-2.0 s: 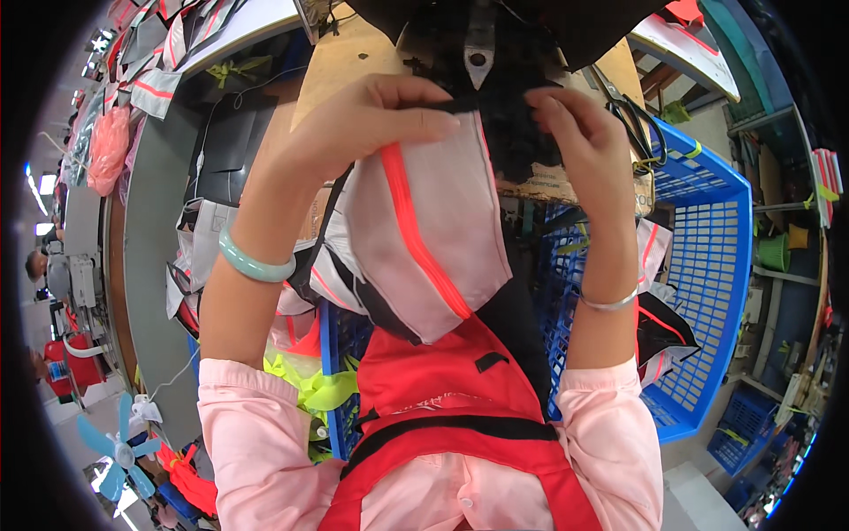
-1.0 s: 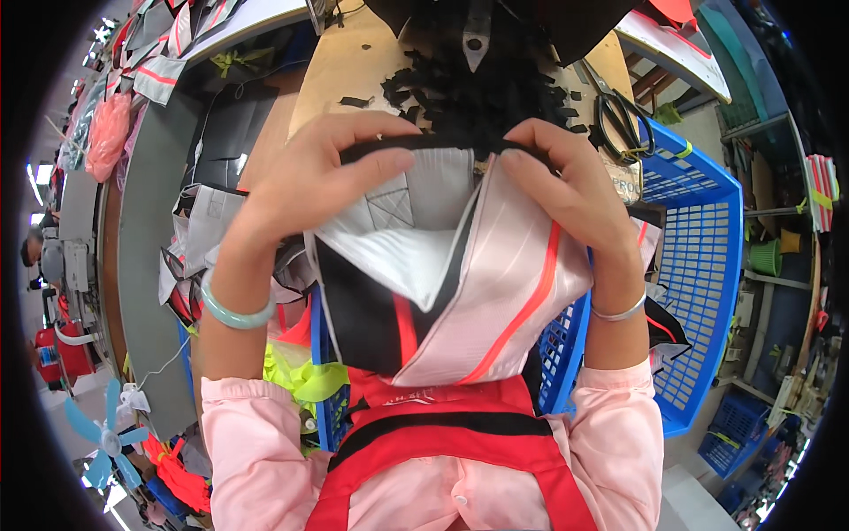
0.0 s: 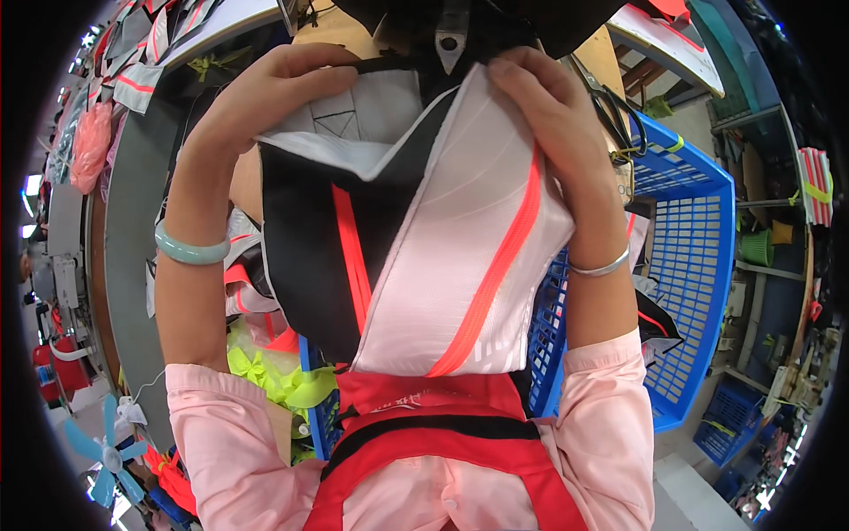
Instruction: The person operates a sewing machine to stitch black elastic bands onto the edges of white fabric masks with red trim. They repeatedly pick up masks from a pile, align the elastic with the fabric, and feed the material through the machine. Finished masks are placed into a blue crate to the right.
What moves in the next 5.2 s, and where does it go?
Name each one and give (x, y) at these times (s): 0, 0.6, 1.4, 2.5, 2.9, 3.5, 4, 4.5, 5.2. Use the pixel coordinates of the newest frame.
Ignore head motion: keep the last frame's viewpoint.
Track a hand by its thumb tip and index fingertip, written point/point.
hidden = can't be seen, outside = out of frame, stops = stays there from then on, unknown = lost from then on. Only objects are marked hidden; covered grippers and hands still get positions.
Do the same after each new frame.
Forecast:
grey, black and red fabric piece with red stripes: (411, 219) (414, 247) (412, 222) (462, 285) (476, 337) (480, 361) (426, 298) (414, 229) (391, 251)
left hand: (347, 80)/(353, 71) (382, 113)/(388, 97) (380, 80)/(393, 74) (405, 212)/(408, 184) (436, 262)/(437, 240) (443, 279)/(438, 267) (362, 162)/(344, 174) (374, 69)/(370, 82) (358, 108)/(358, 104)
right hand: (497, 69)/(485, 80) (473, 107)/(467, 112) (477, 69)/(466, 78) (538, 363)/(531, 352) (575, 325)/(568, 320) (472, 303)/(476, 291) (495, 177)/(492, 172) (478, 88)/(478, 91) (503, 214)/(503, 213)

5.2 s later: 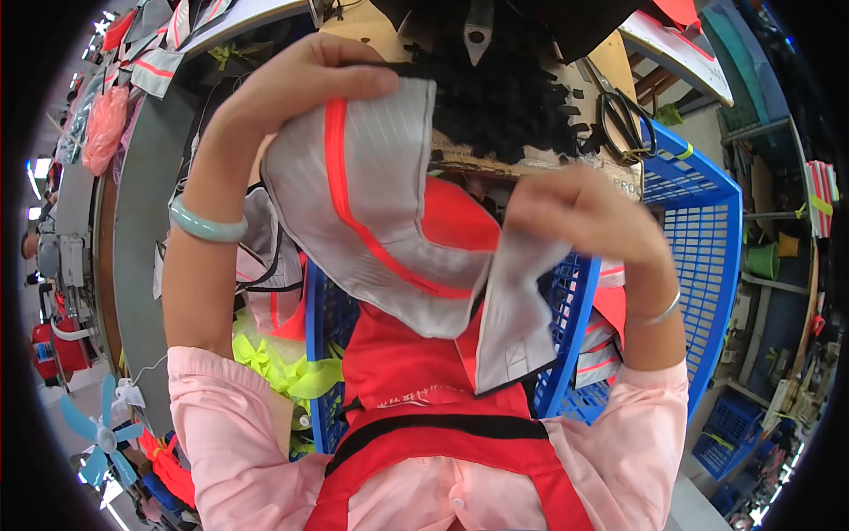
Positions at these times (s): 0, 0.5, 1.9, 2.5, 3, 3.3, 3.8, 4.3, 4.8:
grey, black and red fabric piece with red stripes: (411, 232) (409, 222) (484, 245) (431, 347) (455, 273) (450, 214) (464, 184) (441, 202) (434, 231)
left hand: (388, 92)/(386, 91) (430, 111)/(429, 92) (492, 188)/(476, 183) (420, 317)/(403, 306) (438, 207)/(424, 176) (426, 124)/(412, 106) (418, 85)/(410, 77) (401, 103)/(404, 89) (431, 113)/(429, 93)
right hand: (523, 201)/(521, 202) (496, 94)/(492, 100) (380, 235)/(382, 212) (473, 290)/(482, 284) (548, 202)/(546, 183) (513, 121)/(514, 122) (506, 83)/(505, 87) (503, 164)/(507, 166) (493, 90)/(490, 100)

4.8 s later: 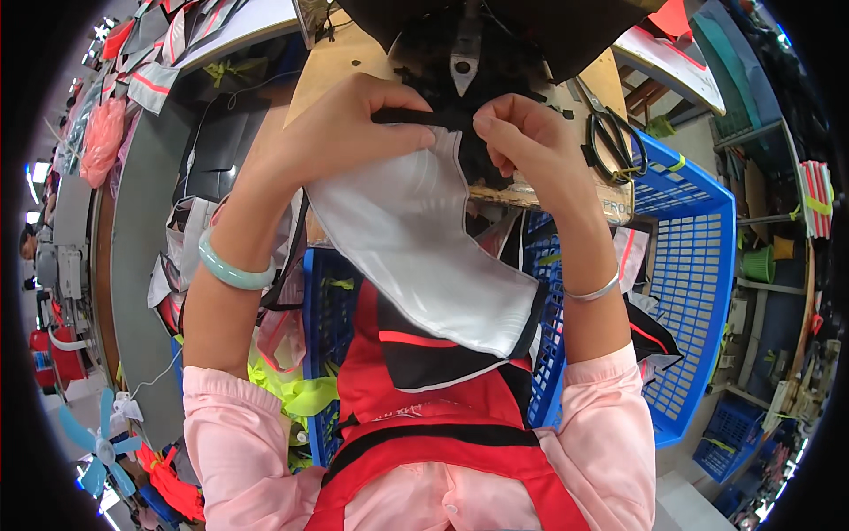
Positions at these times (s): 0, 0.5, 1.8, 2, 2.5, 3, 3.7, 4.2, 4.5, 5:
grey, black and red fabric piece with red stripes: (424, 259) (425, 238) (475, 359) (483, 364) (533, 327) (505, 325) (501, 283) (491, 261) (489, 261) (504, 321)
grey, black and red fabric piece with red stripes: hidden hidden (317, 339) (309, 351) (395, 393) (345, 269) (337, 232) (338, 221) (333, 212) (333, 237)
left hand: (420, 143)/(418, 121) (423, 113)/(421, 103) (343, 351)/(346, 307) (351, 383)/(319, 335) (445, 404)/(457, 343) (446, 279)/(435, 189) (396, 146)/(387, 140) (401, 98)/(395, 105) (395, 81)/(394, 83) (394, 132)/(397, 119)
right hand: (480, 119)/(478, 128) (483, 97)/(479, 106) (432, 341)/(433, 320) (446, 341)/(449, 323) (566, 392)/(579, 373) (478, 215)/(480, 198) (499, 159)/(499, 155) (488, 112)/(484, 118) (489, 105)/(484, 107) (608, 233)/(601, 229)

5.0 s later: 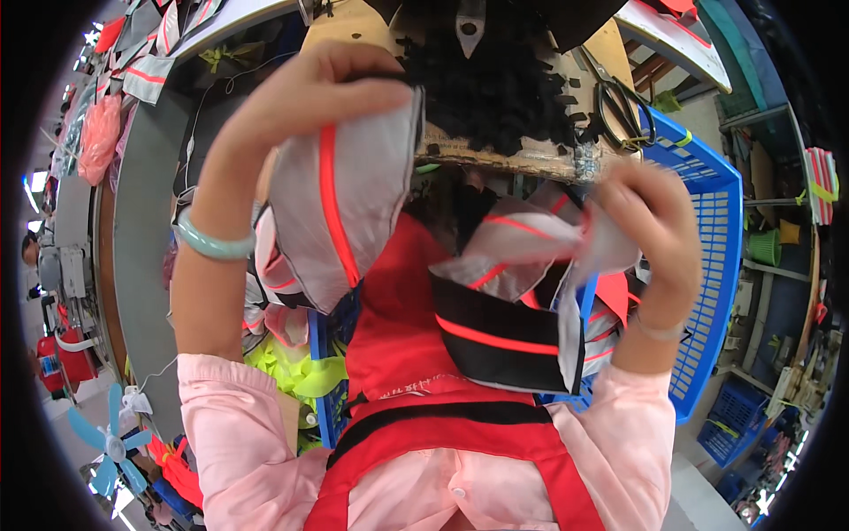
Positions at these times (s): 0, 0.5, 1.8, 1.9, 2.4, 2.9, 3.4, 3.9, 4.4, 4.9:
grey, black and red fabric piece with red stripes: (517, 292) (680, 317) (670, 311) stops
grey, black and red fabric piece with red stripes: (338, 206) (382, 227) (376, 175) (377, 173) (392, 233) (369, 313) (440, 342) (519, 308) (458, 356) (428, 258)
grey fabric piece with red and black trim: hidden hidden hidden hidden hidden (216, 328) (251, 317) (205, 357) (296, 326) hidden
left hand: (401, 95)/(404, 83) (461, 131)/(461, 119) (445, 63)/(449, 58) (442, 60)/(449, 57) (479, 162)/(476, 155) (504, 377)/(500, 368) (250, 313)/(243, 322) (242, 363)/(234, 351) (439, 339)/(417, 278) (401, 171)/(448, 151)

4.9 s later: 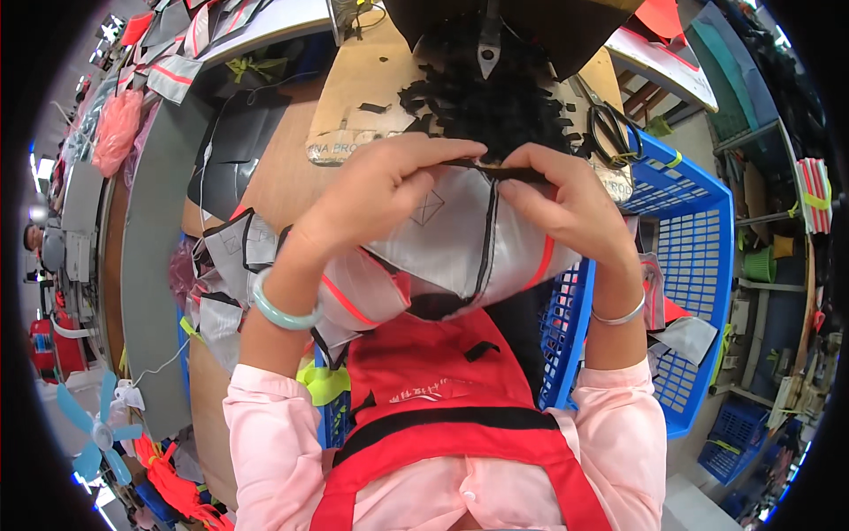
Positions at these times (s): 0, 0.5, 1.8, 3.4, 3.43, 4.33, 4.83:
grey, black and red fabric piece with red stripes: (444, 246) (437, 199) (434, 214) (428, 259) (425, 259) (437, 201) (431, 188)
left hand: (424, 172)/(462, 158) (436, 109)/(444, 106) (465, 128)/(464, 123) (494, 168)/(500, 163) (491, 157)/(500, 154) (415, 63)/(396, 91) (414, 43)/(391, 68)
right hand: (514, 191)/(510, 175) (503, 113)/(500, 117) (507, 118)/(500, 124) (455, 214)/(452, 203) (462, 211)/(461, 201) (507, 94)/(508, 101) (512, 82)/(510, 95)

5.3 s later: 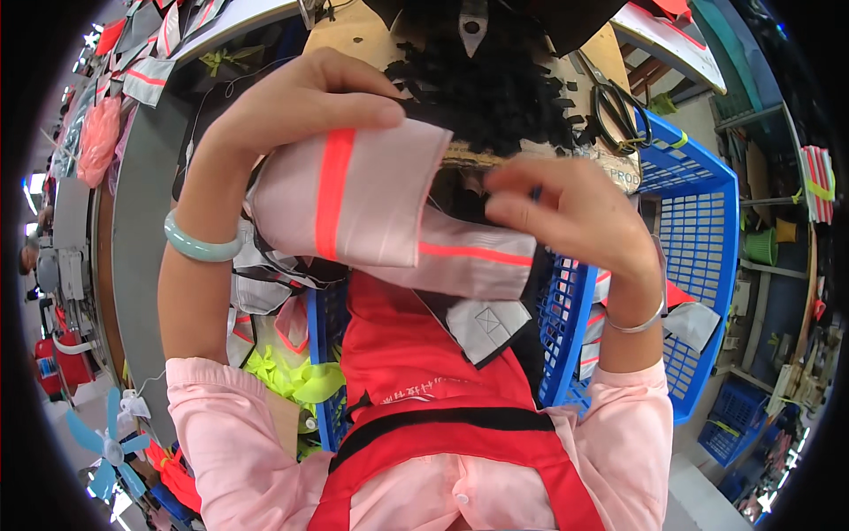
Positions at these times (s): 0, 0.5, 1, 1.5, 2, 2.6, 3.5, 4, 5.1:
grey, black and red fabric piece with red stripes: (385, 219) (392, 192) (391, 172) (399, 213) (412, 266) (432, 224) (443, 177) (408, 253) (419, 212)
left hand: (389, 119)/(387, 103) (419, 63)/(414, 88) (406, 37)/(407, 59) (421, 105)/(418, 109) (463, 173)/(467, 188) (413, 127)/(411, 115) (430, 66)/(423, 58) (448, 143)/(441, 124) (439, 74)/(436, 62)
right hand: (503, 206)/(502, 185) (486, 84)/(482, 94) (491, 59)/(481, 68) (524, 117)/(529, 113) (464, 223)/(466, 204) (502, 138)/(497, 143) (508, 63)/(493, 69) (493, 115)/(490, 110) (498, 59)/(483, 62)

